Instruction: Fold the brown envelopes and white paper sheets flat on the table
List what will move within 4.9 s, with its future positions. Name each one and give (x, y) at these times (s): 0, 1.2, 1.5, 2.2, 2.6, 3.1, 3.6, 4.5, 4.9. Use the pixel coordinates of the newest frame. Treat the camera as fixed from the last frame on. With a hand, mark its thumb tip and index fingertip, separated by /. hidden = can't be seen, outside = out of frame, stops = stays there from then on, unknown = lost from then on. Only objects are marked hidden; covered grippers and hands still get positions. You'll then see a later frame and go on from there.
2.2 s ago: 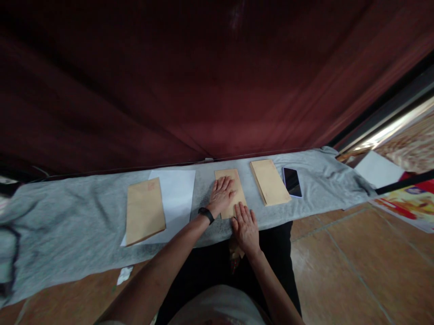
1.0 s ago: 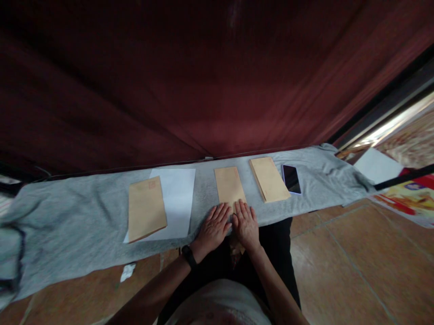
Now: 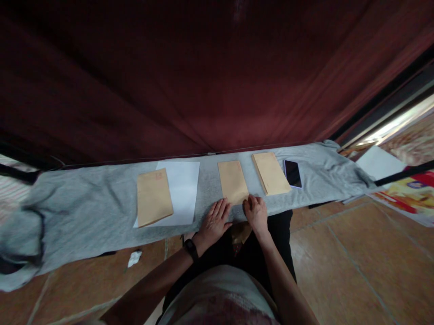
plain brown envelope: (233, 181) (233, 181) (233, 181) (233, 181) (233, 181) (233, 181) (240, 179) (258, 169) (275, 169)
left hand: (231, 223)/(231, 205) (234, 221)/(235, 204) (239, 216)/(239, 199) (240, 217)/(241, 200) (239, 216)/(242, 200) (233, 205)/(233, 195) (232, 199)/(233, 194) (256, 198)/(253, 195) (273, 192)/(269, 189)
right hand: (247, 202)/(248, 197) (240, 198)/(243, 204) (244, 196)/(245, 200) (240, 202)/(240, 192) (241, 191)/(241, 182) (244, 177)/(243, 169) (251, 197)/(252, 198) (276, 191)/(274, 196) (293, 186)/(290, 190)

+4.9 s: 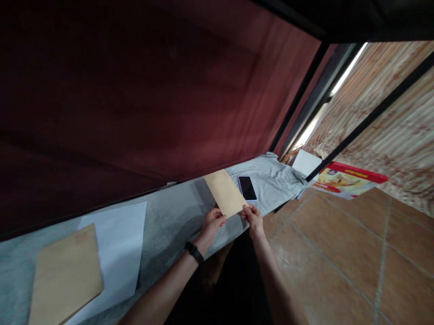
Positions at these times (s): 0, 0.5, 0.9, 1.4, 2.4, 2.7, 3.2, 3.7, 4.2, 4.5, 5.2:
white paper sheet: (103, 262) (103, 262) (103, 262) (103, 262) (103, 262) (103, 262) (103, 262) (103, 262) (100, 258) (125, 254) (180, 224)
left hand: (229, 217)/(225, 215) (231, 212)/(226, 209) (227, 216)/(223, 205) (226, 216)/(227, 209) (226, 218)/(231, 215) (226, 215)/(228, 210) (222, 217)/(225, 215) (152, 260)/(151, 248) (122, 281)/(127, 270) (151, 266)/(155, 248) (180, 255)/(180, 238)
right hand: (245, 205)/(246, 208) (246, 202)/(248, 204) (245, 203)/(247, 203) (244, 203)/(246, 203) (245, 204)/(246, 203) (246, 203)/(246, 204) (249, 202)/(248, 202) (238, 215)/(238, 212) (196, 238)/(194, 236) (179, 239)/(179, 237) (204, 221)/(203, 219)

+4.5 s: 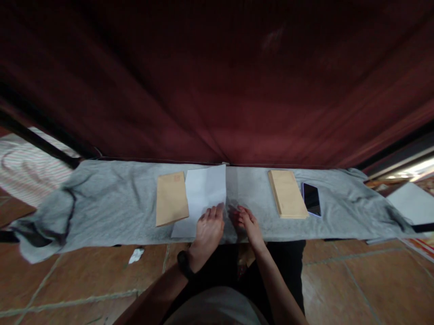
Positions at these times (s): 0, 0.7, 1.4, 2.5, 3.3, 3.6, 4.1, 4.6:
white paper sheet: (202, 200) (239, 200) stops
left hand: (218, 219)/(222, 208) (236, 224)/(238, 211) (243, 222)/(244, 210) (250, 212)/(248, 198) (235, 201)/(232, 188) (232, 200)/(232, 188) (235, 184)/(235, 175) (241, 184)/(237, 174)
right hand: (241, 211)/(238, 209) (261, 207)/(258, 204) (262, 207)/(261, 201) (245, 217)/(246, 204) (246, 212)/(247, 201) (236, 197)/(236, 188) (239, 185)/(238, 177) (238, 184)/(238, 176)

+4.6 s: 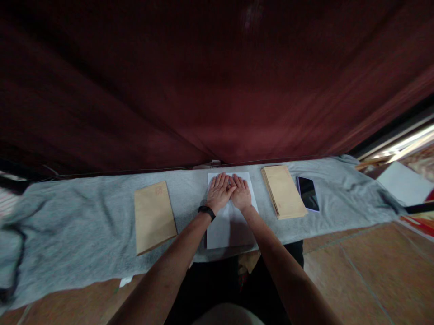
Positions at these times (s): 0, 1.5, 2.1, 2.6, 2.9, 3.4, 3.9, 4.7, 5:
left hand: (233, 188)/(228, 177) (231, 225)/(234, 208) (229, 233)/(225, 213) (224, 234)/(222, 216) (233, 237)/(235, 219) (221, 239)/(220, 220) (234, 224)/(234, 207) (219, 204)/(213, 190) (209, 215)/(208, 200)
right hand: (230, 188)/(230, 178) (230, 218)/(230, 204) (245, 226)/(246, 210) (246, 227)/(249, 211) (230, 232)/(230, 215) (250, 231)/(252, 215) (239, 228)/(240, 212) (246, 229)/(247, 214) (258, 232)/(260, 216)

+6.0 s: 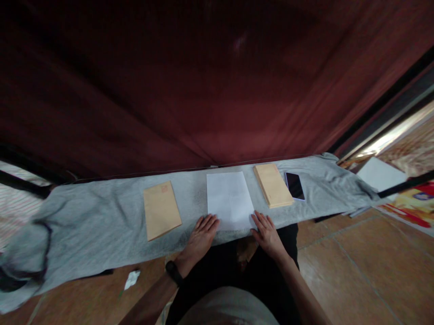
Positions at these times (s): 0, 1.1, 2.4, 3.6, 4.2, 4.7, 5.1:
left hand: (209, 232)/(220, 224) (209, 230)/(217, 224) (207, 227)/(217, 223) (204, 231)/(218, 219) (203, 231)/(218, 219) (204, 232)/(219, 223) (212, 220)/(214, 223)
right hand: (254, 230)/(251, 216) (256, 223)/(253, 222) (262, 215)/(254, 213) (220, 200)/(219, 190) (216, 208)/(216, 196) (255, 227)/(248, 215) (256, 221)/(253, 222)

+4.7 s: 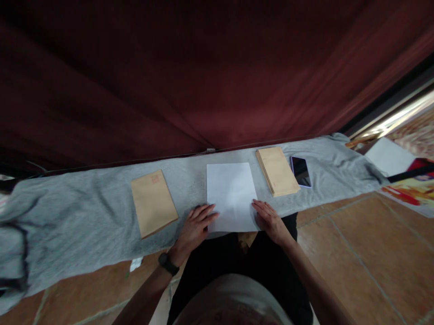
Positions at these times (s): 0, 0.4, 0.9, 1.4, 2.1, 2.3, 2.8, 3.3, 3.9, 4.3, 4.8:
white paper sheet: (231, 195) (232, 192) (232, 186) (231, 183) (231, 181) stops
left hand: (204, 225)/(219, 216) (212, 214)/(213, 216) (211, 196)/(210, 203) (211, 193)/(207, 197) (212, 183)/(208, 186) (212, 180)/(208, 183) (211, 175)/(207, 178) (211, 172)/(207, 175) (211, 172)/(207, 175) (211, 172)/(207, 175) (242, 177)/(238, 168)
right hand: (258, 218)/(250, 206) (260, 212)/(256, 212) (254, 195)/(256, 201) (252, 190)/(255, 196) (251, 183)/(254, 186) (250, 180)/(254, 184) (249, 175)/(253, 179) (249, 173)/(254, 176) (243, 172)/(248, 164) (230, 181)/(232, 171) (233, 185)/(232, 173)

